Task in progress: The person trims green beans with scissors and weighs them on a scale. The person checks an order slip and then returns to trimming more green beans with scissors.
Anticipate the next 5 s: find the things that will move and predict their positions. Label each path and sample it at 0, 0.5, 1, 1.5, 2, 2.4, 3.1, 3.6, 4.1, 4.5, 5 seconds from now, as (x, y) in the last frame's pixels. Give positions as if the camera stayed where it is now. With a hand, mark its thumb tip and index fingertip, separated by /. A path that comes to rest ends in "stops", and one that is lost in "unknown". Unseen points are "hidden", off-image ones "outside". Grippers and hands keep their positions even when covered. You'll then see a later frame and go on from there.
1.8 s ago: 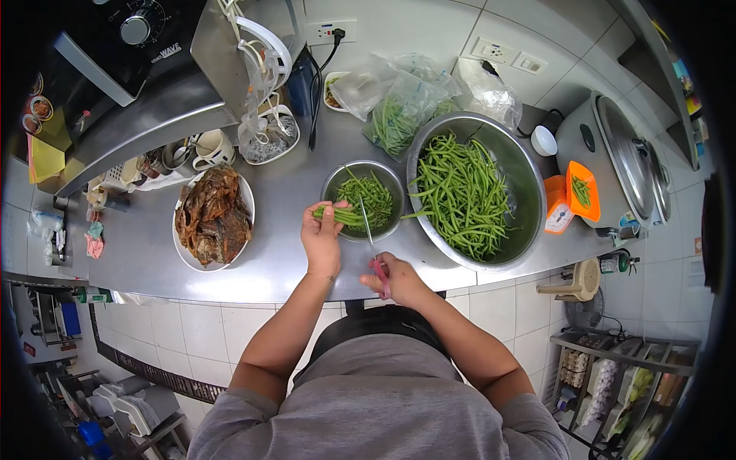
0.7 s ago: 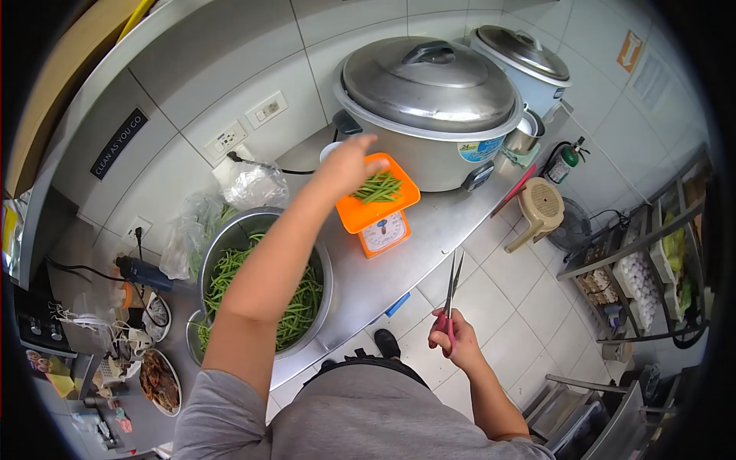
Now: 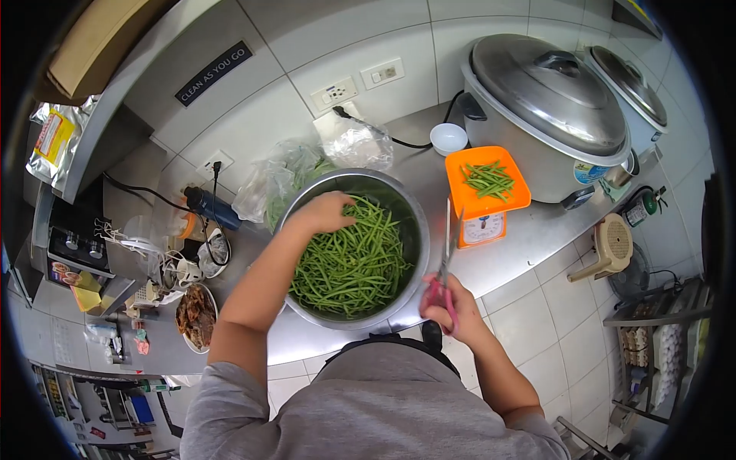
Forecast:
pink-handled scissors: (443, 278) (408, 229) (362, 226) (336, 193) (356, 207) (365, 215) (349, 217) (373, 206) (361, 206) (378, 188) (343, 208)
large handful of green beans: hidden hidden (343, 216) (321, 223) (310, 241) (316, 229) (322, 236) (313, 237) (322, 242) (328, 234) (315, 246)
left hand: (353, 224)/(351, 202) (378, 241)/(374, 222) (351, 241)/(342, 223) (325, 249)/(314, 216) (306, 250)/(303, 234) (322, 235)/(332, 228) (332, 250)/(339, 235) (321, 241)/(330, 239) (329, 249)/(334, 243) (324, 250)/(329, 245) (322, 245)/(330, 241)
right hand: (418, 312)/(426, 280) (383, 246)/(397, 233) (333, 239)/(370, 204) (308, 228)/(326, 199) (327, 239)/(349, 212) (336, 243)/(359, 214) (330, 242)/(341, 219) (346, 224)/(363, 209) (335, 229)/(350, 211) (346, 212)/(363, 193) (324, 235)/(337, 211)

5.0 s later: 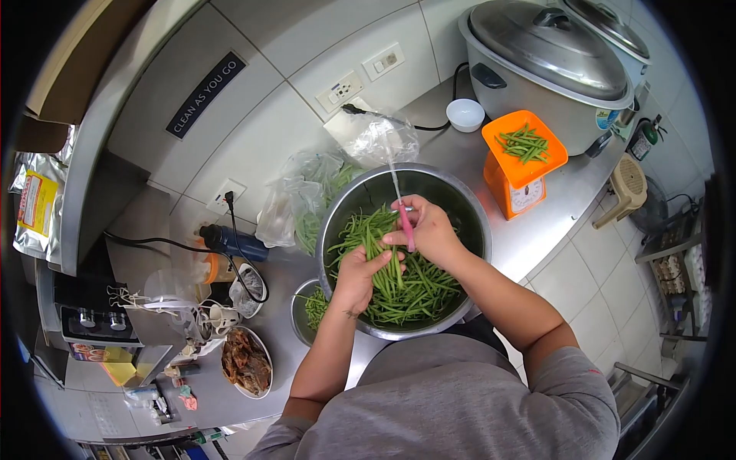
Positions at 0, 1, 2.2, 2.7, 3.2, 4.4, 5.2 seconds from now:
pink-handled scissors: (400, 204) (392, 210) (381, 225) (382, 218) (391, 196) (320, 361) (312, 349)
large handful of green beans: (379, 253) (385, 262) (389, 272) (386, 268) (378, 253) (296, 346) (291, 327)
left hand: (388, 250)/(392, 244) (395, 260)/(401, 257) (399, 266)/(387, 229) (397, 264)/(390, 228) (389, 244)/(397, 235) (303, 351)/(315, 347) (283, 318)/(285, 314)
right hand: (387, 238)/(393, 209) (388, 249)/(387, 219) (383, 265)/(380, 233) (380, 259)/(377, 228) (373, 230)/(385, 201) (316, 378)/(330, 366) (301, 365)/(319, 357)

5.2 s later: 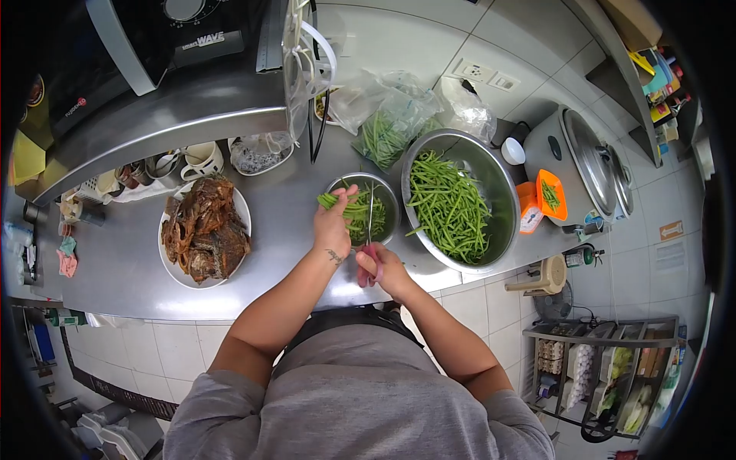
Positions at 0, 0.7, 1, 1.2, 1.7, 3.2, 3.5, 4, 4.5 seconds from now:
pink-handled scissors: (369, 242) (366, 269) (364, 270) (366, 274) (380, 265) (392, 268) (387, 268) (425, 272) (565, 282)
large handful of green beans: (343, 207) (331, 199) (336, 202) (335, 203) (339, 209) (355, 212) (346, 198) (370, 203) (567, 201)
left hand: (342, 192)/(344, 190) (329, 186)/(330, 183) (334, 188)/(335, 185) (333, 188)/(334, 185) (338, 194)/(340, 192) (346, 212)/(349, 209) (354, 210)/(352, 206) (367, 202)/(370, 201) (557, 204)/(558, 194)
right hand: (355, 254)/(358, 255) (352, 293)/(363, 285) (349, 291)/(360, 287) (350, 297)/(362, 294) (361, 285)/(372, 280) (382, 282)/(384, 289) (376, 285)/(372, 285) (421, 292)/(415, 284) (559, 288)/(554, 283)

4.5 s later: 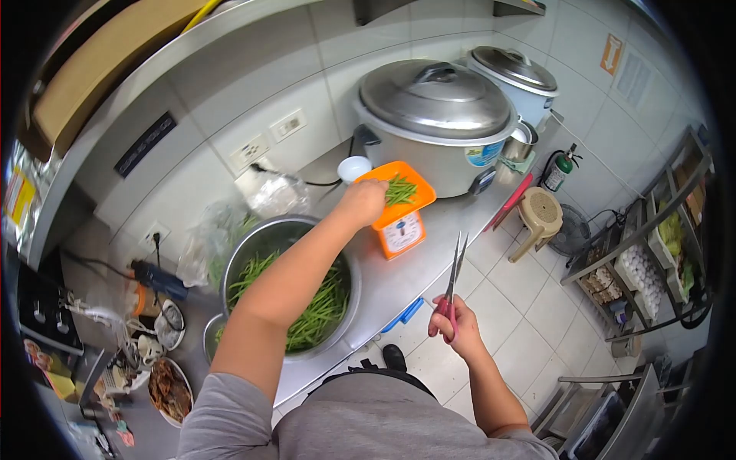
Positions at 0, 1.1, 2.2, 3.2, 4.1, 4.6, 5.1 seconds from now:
pink-handled scissors: (450, 294) (319, 247) (276, 234) (265, 239) (270, 240) (265, 241) (233, 327)
bunch of green beans: hidden hidden hidden (258, 284) (263, 291) (264, 292) (179, 305)
left hand: (383, 206)/(380, 191) (329, 278)/(315, 258) (285, 280)/(259, 243) (258, 280)/(269, 276) (265, 289)/(279, 291) (265, 289)/(276, 290) (179, 298)/(191, 298)
right hand: (429, 316)/(436, 304) (310, 270)/(313, 257) (264, 264)/(273, 237) (256, 275)/(261, 246) (258, 277)/(261, 249) (259, 276)/(260, 247) (237, 373)/(234, 331)

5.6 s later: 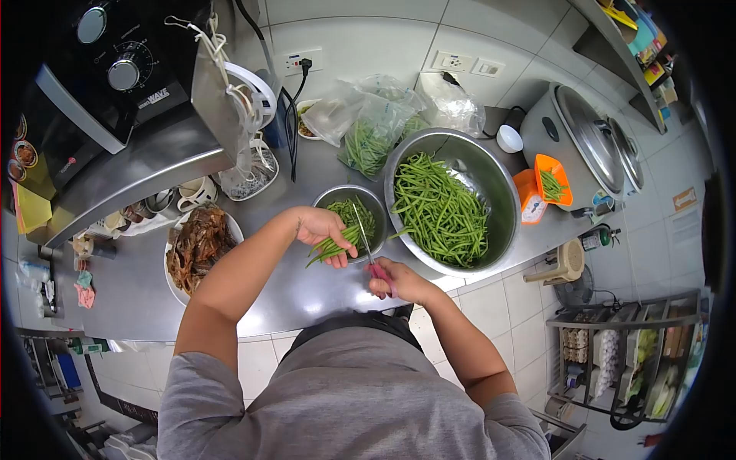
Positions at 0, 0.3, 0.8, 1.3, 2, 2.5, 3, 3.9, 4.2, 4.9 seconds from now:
pink-handled scissors: (371, 260) (371, 265) (373, 268) (356, 267) (359, 276) (359, 281) (406, 279) (552, 251) (533, 193) (520, 188)
bunch of green beans: (336, 243) (333, 237) (335, 202) (328, 223) (323, 218) (323, 211) (326, 189) (569, 183) hidden hidden
left hand: (350, 246)/(352, 254) (347, 242)/(349, 251) (343, 193)/(350, 196) (329, 215)/(333, 212) (322, 209)/(326, 207) (318, 201)/(323, 198) (324, 180)/(328, 178) (427, 144)/(407, 133) (427, 182)/(407, 164) (470, 212)/(455, 194)
right hand: (366, 285)/(367, 269) (365, 288)/(369, 276) (362, 290)/(367, 282) (340, 279)/(351, 283) (340, 290)/(350, 291) (343, 299)/(355, 298) (400, 307)/(403, 290) (546, 267)/(543, 250) (524, 214)/(522, 197) (511, 198)/(509, 189)

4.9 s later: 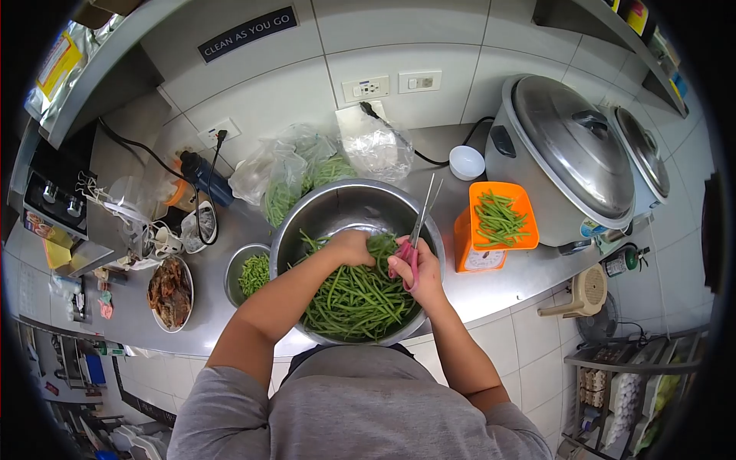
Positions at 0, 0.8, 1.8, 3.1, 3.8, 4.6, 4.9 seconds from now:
pink-handled scissors: (413, 242) (403, 212) (408, 202) (355, 215) (246, 286) (268, 319) (254, 315)
small bunch of green beans: (381, 246) (385, 215) (358, 238) (307, 262) (230, 328) (229, 293) (221, 284)
left hand: (371, 268)/(365, 245) (362, 262)/(342, 208) (362, 257)/(363, 237) (318, 269)/(326, 268) (233, 316)/(238, 315) (231, 287)/(234, 286) (218, 282)/(219, 282)
right hand: (389, 258)/(399, 243) (374, 231)/(392, 205) (374, 231)/(393, 198) (318, 255)/(333, 219) (232, 309)/(242, 288) (259, 346)/(276, 331) (242, 337)/(260, 323)

